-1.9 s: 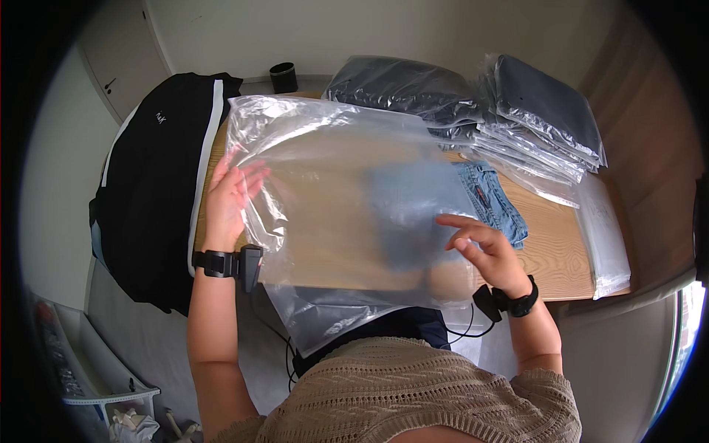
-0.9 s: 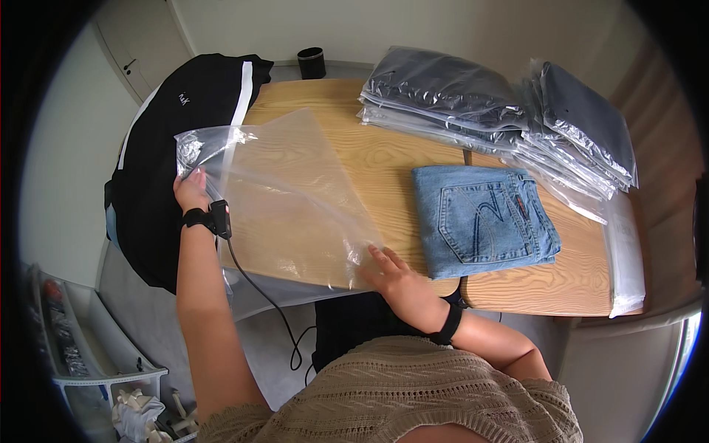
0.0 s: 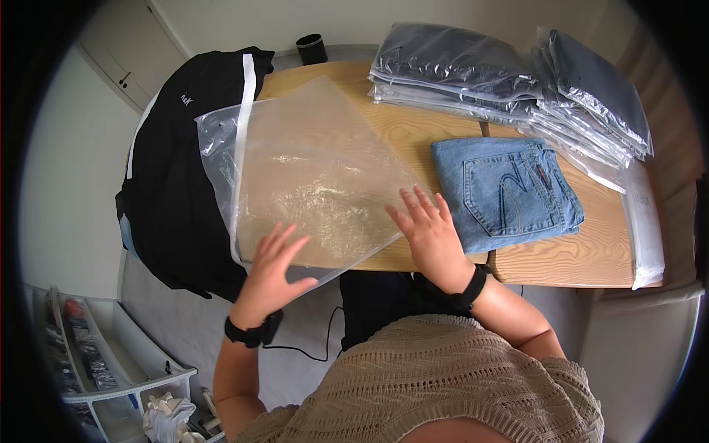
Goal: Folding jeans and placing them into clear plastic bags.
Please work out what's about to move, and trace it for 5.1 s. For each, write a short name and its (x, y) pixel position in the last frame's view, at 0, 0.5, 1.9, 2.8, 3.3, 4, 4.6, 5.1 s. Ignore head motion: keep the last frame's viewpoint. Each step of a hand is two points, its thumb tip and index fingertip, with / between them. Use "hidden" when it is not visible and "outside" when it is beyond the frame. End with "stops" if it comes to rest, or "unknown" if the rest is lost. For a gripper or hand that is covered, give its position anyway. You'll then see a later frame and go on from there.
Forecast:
folded blue jeans: (504, 192) (504, 192) (336, 221) (342, 219) (351, 201) (368, 191) (369, 192) (462, 183)
left hand: (307, 276)/(306, 237) (340, 259)/(345, 232) (284, 294)/(269, 273) (326, 307)/(292, 238) (371, 259)/(325, 202) (385, 257)/(381, 198) (389, 262)/(365, 206) (288, 294)/(282, 279)
right hand: (414, 228)/(399, 204) (588, 219)/(590, 206) (423, 192)/(407, 178) (365, 259)/(345, 238) (381, 249)/(362, 230) (413, 177)/(391, 202) (395, 209)/(386, 203) (521, 218)/(500, 191)

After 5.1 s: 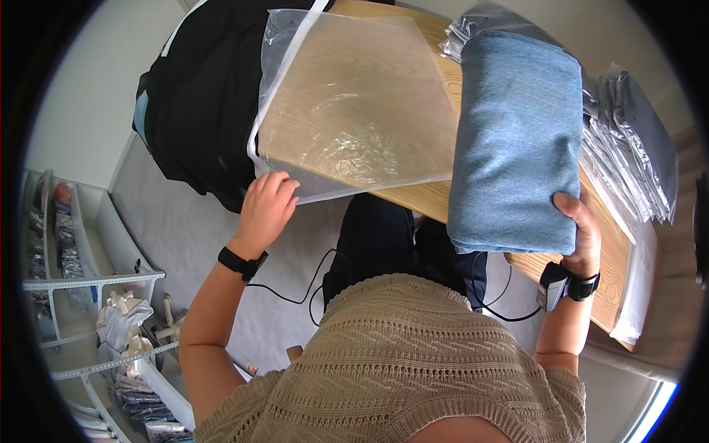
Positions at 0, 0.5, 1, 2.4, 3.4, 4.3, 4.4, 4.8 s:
clear plastic zip bag: (354, 105) (358, 106) (376, 111) (385, 108) (391, 108) (391, 91) (393, 85) (380, 95)
folded blue jeans: (517, 146) (533, 164) (544, 174) (532, 199) (499, 202) (450, 146) (446, 116) (389, 85)
left hand: (296, 203)/(296, 184) (300, 197)/(299, 189) (356, 211)/(368, 186) (363, 194)/(365, 195) (344, 181)/(391, 144) (396, 181)/(450, 135) (404, 185)/(458, 143) (382, 199)/(430, 155)
right hand: (561, 198)/(544, 173) (573, 220)/(557, 191) (577, 231)/(564, 200) (555, 248)/(544, 219) (509, 261)/(517, 227) (452, 185)/(456, 163) (437, 142)/(440, 127) (391, 95)/(414, 108)

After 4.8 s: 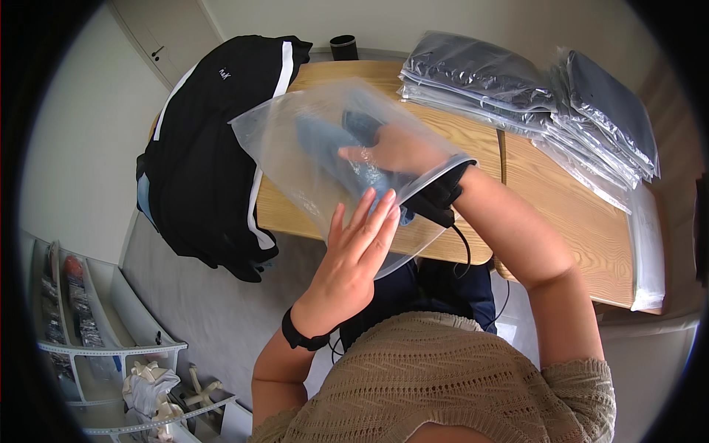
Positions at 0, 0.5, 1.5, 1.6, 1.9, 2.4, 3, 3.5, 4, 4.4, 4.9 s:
clear plastic zip bag: (343, 166) (357, 177) (342, 187) (340, 183) (345, 179) (347, 191) (357, 196) (356, 194) (358, 177) (369, 212) (472, 224)
folded blue jeans: (349, 155) (357, 182) (313, 142) (311, 134) (326, 129) (328, 133) (327, 133) (325, 135) (333, 136) (356, 167) (478, 180)
left hand: (367, 253)/(396, 208) (340, 287)/(377, 266) (327, 307)/(308, 272) (327, 307)/(311, 272) (329, 315)/(324, 278) (318, 326)/(314, 293) (312, 333)/(287, 292) (262, 188)/(278, 201) (294, 188)/(301, 199) (292, 221)/(295, 229) (411, 206)/(398, 214)
right hand: (359, 156)/(384, 162) (422, 200)/(425, 177) (345, 150)/(345, 153) (345, 140)/(346, 141) (358, 140)/(360, 142) (357, 152)/(351, 151) (419, 306)/(390, 292) (419, 133)/(416, 134) (406, 145)/(410, 147) (430, 200)/(429, 202) (539, 244)/(534, 240)

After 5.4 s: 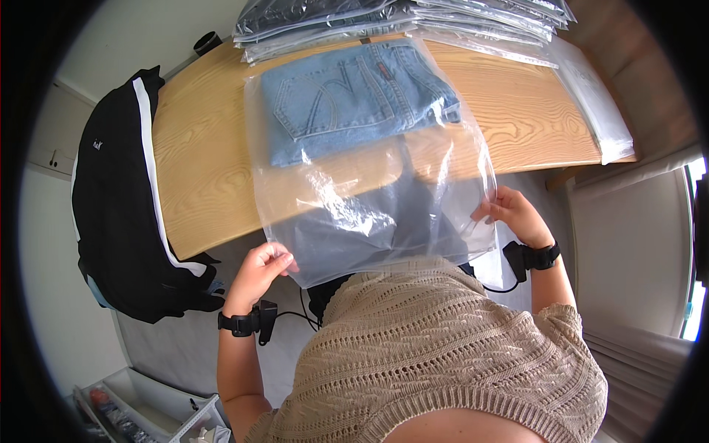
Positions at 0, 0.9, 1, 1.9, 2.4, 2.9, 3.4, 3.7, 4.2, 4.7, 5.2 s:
clear plastic zip bag: (371, 161) (382, 185) (381, 184) (354, 108) (357, 111) (360, 126) (354, 127) stops
folded blue jeans: (354, 102) (359, 116) (359, 117) (353, 115) (355, 123) (362, 138) (358, 140) (358, 138) (358, 145) stops
left hand: (287, 253)/(288, 256) (284, 225)/(288, 203) (287, 228)/(296, 211) (245, 144)/(265, 185) (239, 197)/(249, 197) (243, 199)/(260, 210) (250, 203)/(264, 211) (348, 190)/(345, 135) (342, 188)/(341, 145) (333, 184)/(333, 141) (328, 191)/(325, 140)
right hand: (485, 204)/(480, 198) (483, 174)/(467, 157) (482, 177)/(464, 163) (470, 85)/(470, 125) (485, 130)/(476, 134) (496, 118)/(487, 140) (358, 163)/(352, 132) (346, 163)/(342, 133) (376, 146)/(371, 118) (367, 150)/(369, 118) (333, 174)/(333, 144)

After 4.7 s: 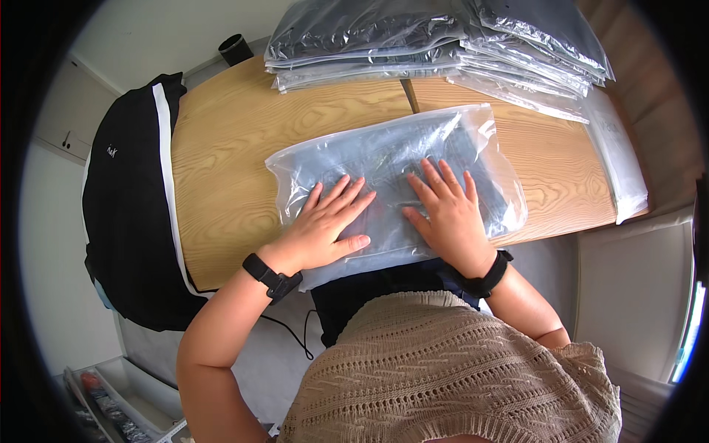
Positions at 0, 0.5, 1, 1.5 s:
left hand: (368, 244)/(370, 196) (361, 246)/(360, 191) (356, 244)/(357, 193) (335, 273)/(333, 236)
right hand: (404, 212)/(409, 178) (368, 232)/(369, 198) (468, 198)/(475, 165) (502, 218)/(503, 199)

